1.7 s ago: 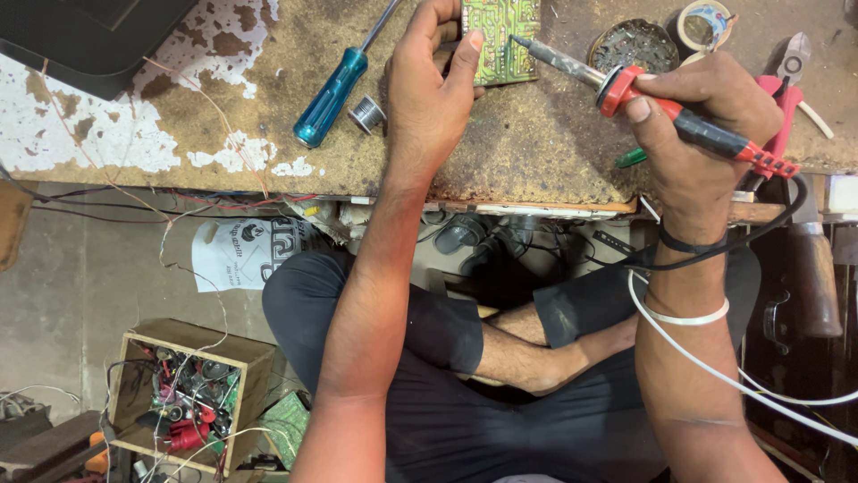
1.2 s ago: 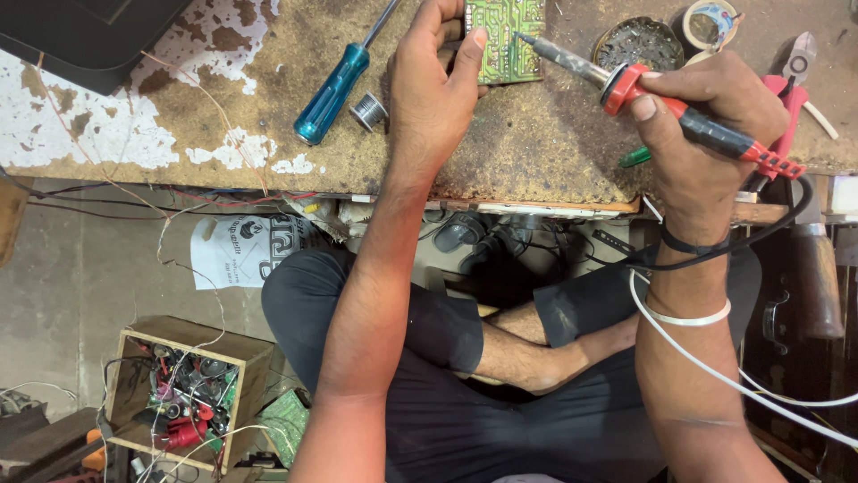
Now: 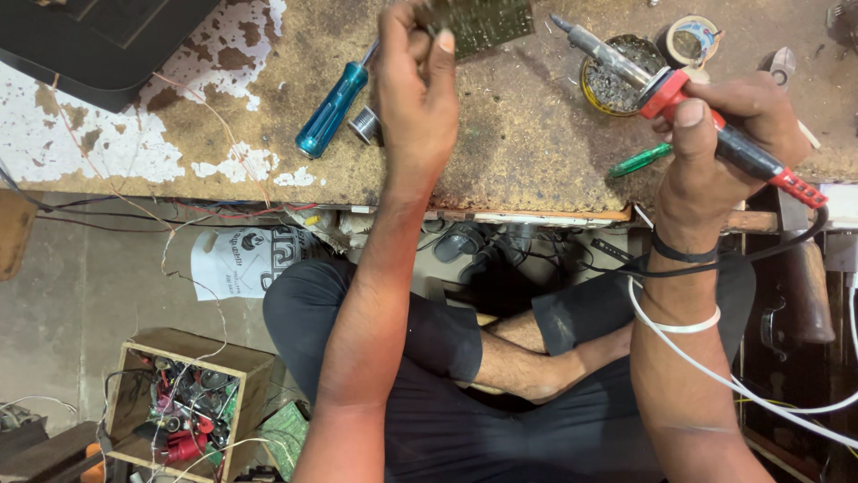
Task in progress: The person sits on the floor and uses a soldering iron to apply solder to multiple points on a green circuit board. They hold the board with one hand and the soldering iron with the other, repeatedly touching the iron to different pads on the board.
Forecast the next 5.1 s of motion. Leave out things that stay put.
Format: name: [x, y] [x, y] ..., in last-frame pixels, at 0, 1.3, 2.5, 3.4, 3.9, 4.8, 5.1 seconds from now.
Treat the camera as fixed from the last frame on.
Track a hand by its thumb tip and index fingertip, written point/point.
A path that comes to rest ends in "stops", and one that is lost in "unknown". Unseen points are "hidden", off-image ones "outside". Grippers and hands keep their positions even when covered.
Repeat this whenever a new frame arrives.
green circuit board: [483, 21] [493, 44] [489, 49] [489, 45] [489, 43] stops
red and black soldering iron: [684, 109] [624, 113] [621, 116] [621, 117] [626, 113] [631, 122] [634, 121]
left hand: [448, 38]/[439, 22] [469, 50]/[458, 29] [467, 49]/[458, 30] [469, 51]/[457, 35] stops
right hand: [684, 104]/[696, 98] [608, 106]/[627, 98] [606, 109]/[622, 101] [603, 113]/[624, 103] [613, 107]/[629, 98] [616, 116]/[634, 106] [623, 117]/[639, 105]

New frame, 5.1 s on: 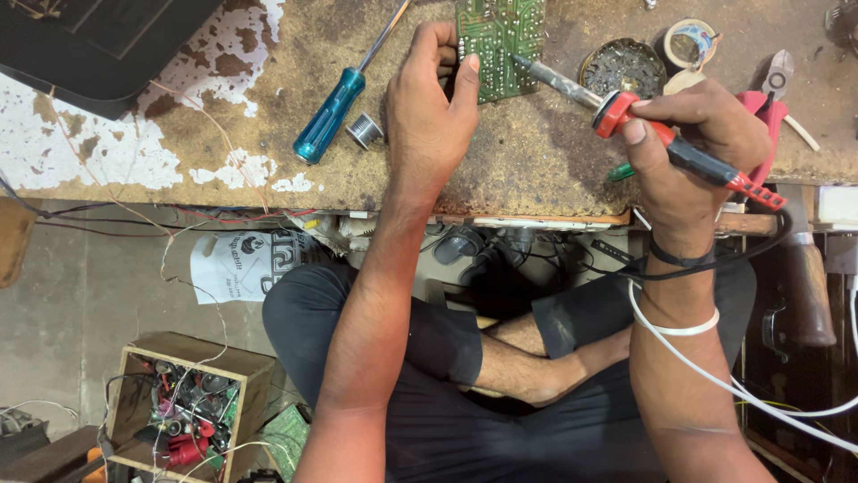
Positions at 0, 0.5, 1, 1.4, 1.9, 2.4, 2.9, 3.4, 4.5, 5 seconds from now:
green circuit board: [500, 48] [499, 53] [493, 52] [492, 53] [488, 51] [479, 46] [477, 48] [481, 47] [471, 50] [472, 51]
red and black soldering iron: [641, 126] [632, 132] [626, 137] [620, 134] [609, 133] [608, 129] [603, 130] [601, 133] stops
left hand: [475, 58]/[466, 43] [474, 58]/[464, 39] [469, 58]/[457, 40] [467, 59]/[453, 42] [463, 59]/[449, 43] [456, 57]/[441, 40] [453, 57]/[438, 38] [456, 54]/[441, 38] [448, 58]/[433, 41] [448, 58]/[436, 39]
right hand: [630, 122]/[646, 109] [621, 129]/[638, 118] [617, 126]/[632, 121] [606, 128]/[623, 123] [592, 129]/[611, 123] [591, 125]/[611, 117] [585, 129]/[606, 117] [584, 128]/[602, 123] [576, 132]/[597, 123] [581, 134]/[595, 125]

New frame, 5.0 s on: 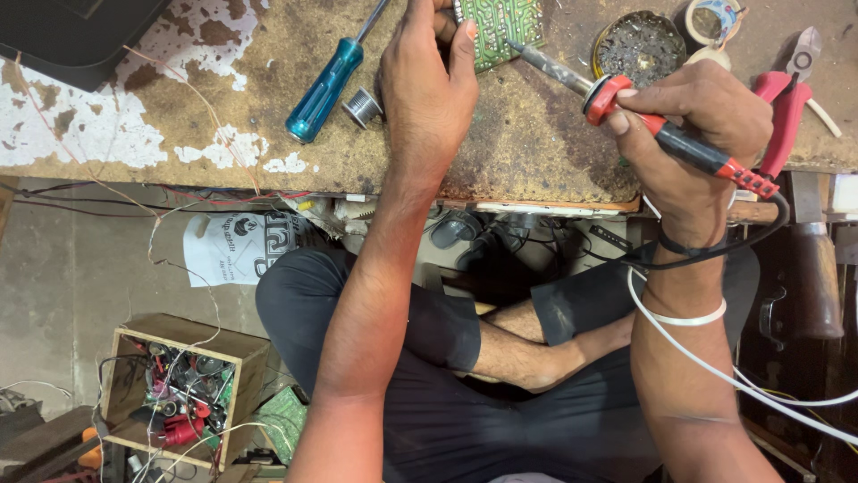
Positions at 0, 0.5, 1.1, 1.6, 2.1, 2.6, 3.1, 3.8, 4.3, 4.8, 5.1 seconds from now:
green circuit board: [497, 20] [496, 22] [493, 25] [498, 22] [501, 10] [503, 12] [498, 8] [488, 6] stops
red and black soldering iron: [633, 114] [631, 117] [628, 118] [635, 116] [660, 118] [655, 112] [638, 111] stops
right hand: [618, 113]/[634, 103] [617, 117]/[634, 106] [612, 118]/[628, 106] [622, 111]/[642, 100] [656, 109]/[670, 110] [648, 99]/[663, 99] [624, 101]/[644, 92] [611, 101]/[633, 100] [612, 104]/[636, 98] [620, 98]/[638, 95] [617, 99]/[638, 96]

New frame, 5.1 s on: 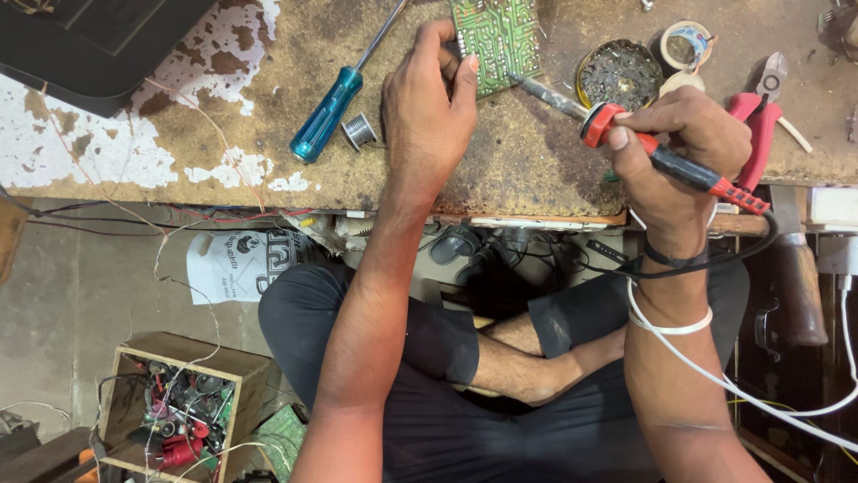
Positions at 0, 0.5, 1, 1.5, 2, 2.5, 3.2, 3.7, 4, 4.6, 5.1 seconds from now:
green circuit board: [495, 40] [493, 44] [496, 24] [530, 73] [568, 59] [527, 73] [511, 42] [505, 40] [501, 40] stops
red and black soldering iron: [626, 138] [622, 143] [647, 140] [702, 176] [744, 173] [689, 163] [658, 139] [641, 137] stops
left hand: [473, 60]/[458, 36] [472, 62]/[458, 38] [457, 49]/[445, 22] [496, 92]/[485, 78] [525, 81]/[514, 64] [486, 87]/[482, 36] [479, 64]/[459, 16] [492, 65]/[469, 20] [486, 64]/[466, 23] [486, 66]/[466, 30] [484, 65]/[464, 33]
right hand: [611, 126]/[630, 123] [608, 131]/[627, 130] [646, 131]/[654, 134] [696, 168]/[709, 165] [735, 165]/[753, 164] [680, 157]/[696, 154] [652, 127]/[666, 124] [632, 124]/[647, 125] [623, 124]/[641, 123] [623, 125]/[638, 130] [629, 121]/[640, 130]

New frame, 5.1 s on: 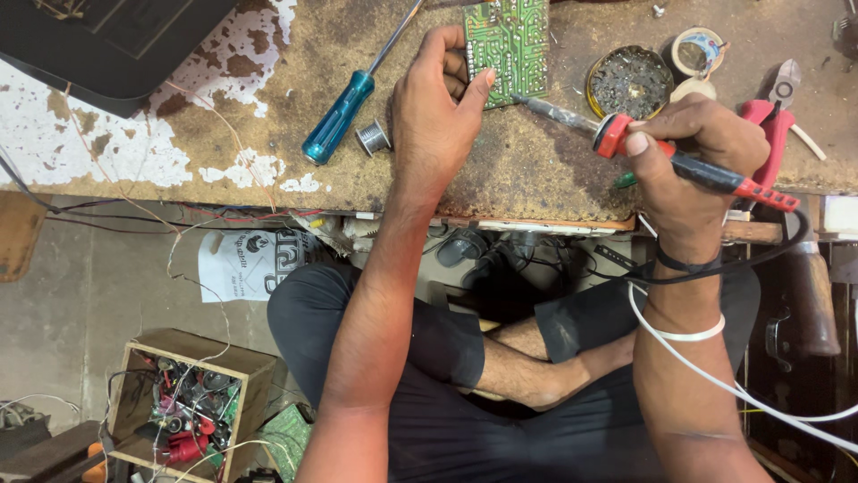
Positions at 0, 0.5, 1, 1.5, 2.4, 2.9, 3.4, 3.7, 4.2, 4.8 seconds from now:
green circuit board: [507, 52] [496, 53] [497, 50] [497, 49] stops
red and black soldering iron: [639, 146] [630, 146] [631, 144] [629, 145] [627, 147] [624, 148] [622, 145] stops
left hand: [492, 74]/[473, 43] [481, 76]/[461, 44] [480, 72]/[463, 42] [480, 68]/[462, 37] [481, 71]/[460, 43] [478, 71]/[460, 40] stops
right hand: [634, 131]/[645, 140] [625, 131]/[637, 140] [622, 129]/[639, 137] [622, 129]/[636, 136] [619, 133]/[637, 140] [613, 133]/[631, 138] stops

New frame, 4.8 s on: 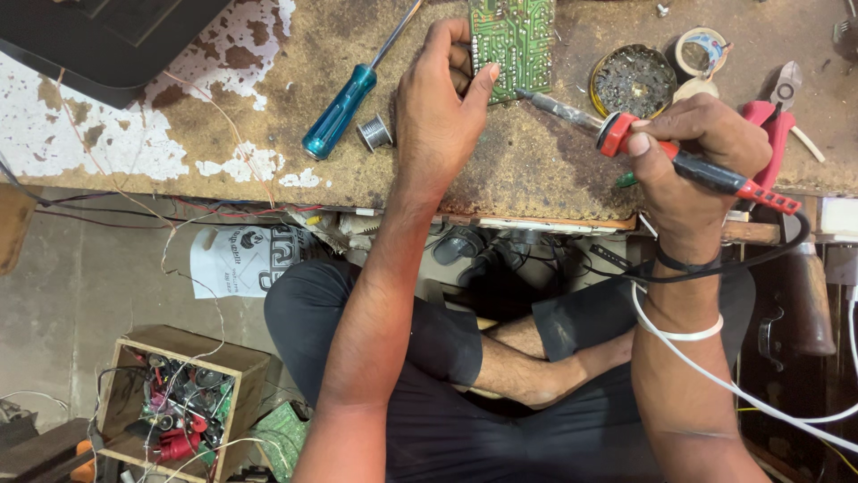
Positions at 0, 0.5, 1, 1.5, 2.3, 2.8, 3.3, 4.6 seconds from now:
green circuit board: [511, 48] [513, 51] [511, 51] [513, 49] [517, 50] [517, 49] [511, 50] [493, 47]

